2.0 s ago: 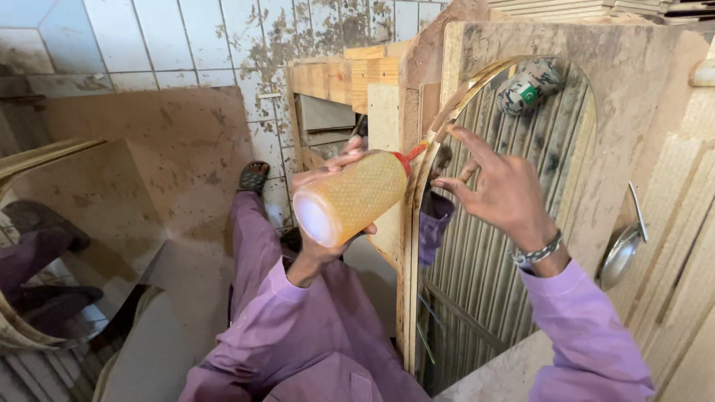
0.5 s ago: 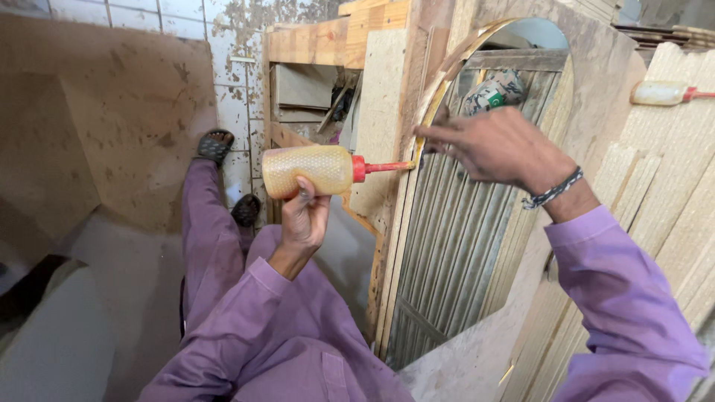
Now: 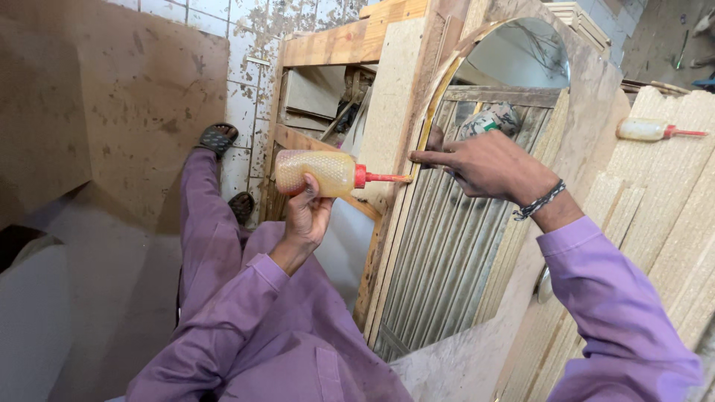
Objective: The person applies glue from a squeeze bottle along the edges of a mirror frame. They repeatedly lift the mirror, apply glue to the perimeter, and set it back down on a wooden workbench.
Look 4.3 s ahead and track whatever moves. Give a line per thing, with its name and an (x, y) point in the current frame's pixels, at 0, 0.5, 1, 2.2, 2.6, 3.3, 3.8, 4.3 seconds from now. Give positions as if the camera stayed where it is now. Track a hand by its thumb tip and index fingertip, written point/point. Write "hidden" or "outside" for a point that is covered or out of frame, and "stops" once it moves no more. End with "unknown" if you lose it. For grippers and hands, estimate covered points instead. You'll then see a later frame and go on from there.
large yellow glue squeeze bottle with red nozzle: (322, 173) (329, 199) (325, 236) (332, 233) (337, 237) (336, 253) (350, 232) (335, 233)
left hand: (310, 174)/(324, 160) (318, 200)/(324, 189) (315, 238)/(323, 221) (325, 244)/(327, 214) (326, 247)/(328, 226) (330, 263)/(333, 235) (363, 246)/(343, 214) (329, 249)/(328, 215)
right hand: (467, 174)/(413, 155) (462, 200)/(412, 183) (443, 243)/(411, 229) (457, 218)/(413, 197) (454, 240)/(413, 221) (453, 258)/(426, 236) (466, 186)/(431, 161) (455, 214)/(415, 192)

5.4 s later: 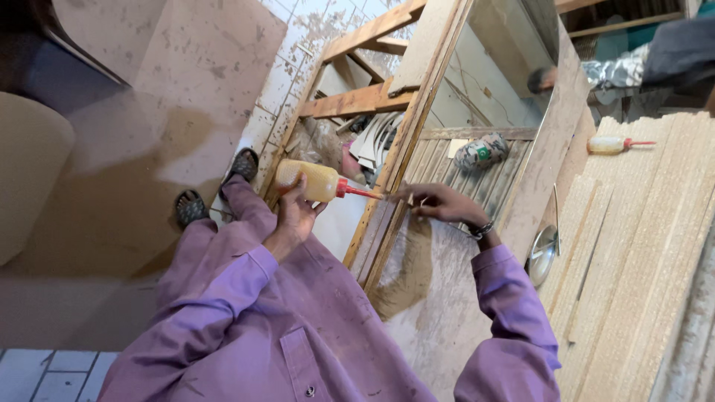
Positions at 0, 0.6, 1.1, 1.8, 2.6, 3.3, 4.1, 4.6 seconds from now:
large yellow glue squeeze bottle with red nozzle: (312, 181) (289, 132) (243, 93) (250, 26) outside outside (322, 33) (318, 79)
left hand: (303, 177)/(309, 172) (278, 134)/(294, 126) (232, 91)/(245, 87) (236, 29)/(253, 14) outside outside (309, 32)/(310, 31) (304, 76)/(306, 75)
right hand: (412, 205)/(391, 180) (440, 137)/(415, 114) (413, 125)/(423, 88) (388, 134)/(383, 99) outside (421, 17)/outside (424, 43)/(406, 19) (434, 75)/(405, 46)

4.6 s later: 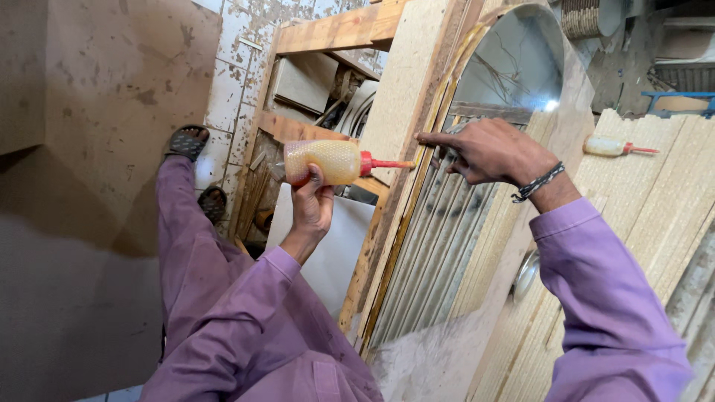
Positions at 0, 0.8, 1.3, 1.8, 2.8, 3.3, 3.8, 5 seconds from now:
large yellow glue squeeze bottle with red nozzle: (327, 162) (313, 201) (343, 178) (323, 193) (300, 241) (296, 270) (276, 269) (264, 154)
left hand: (314, 166)/(313, 154) (318, 218)/(296, 182) (343, 195)/(322, 161) (317, 204)/(303, 185) (288, 245)/(287, 231) (283, 272)/(286, 260) (264, 277)/(272, 253) (236, 158)/(265, 139)
right hand: (453, 171)/(420, 136) (437, 201)/(410, 170) (465, 168)/(437, 138) (444, 203)/(406, 172) (418, 258)/(382, 232) (414, 288)/(377, 259) (409, 312)/(377, 293) (410, 164)/(383, 137)

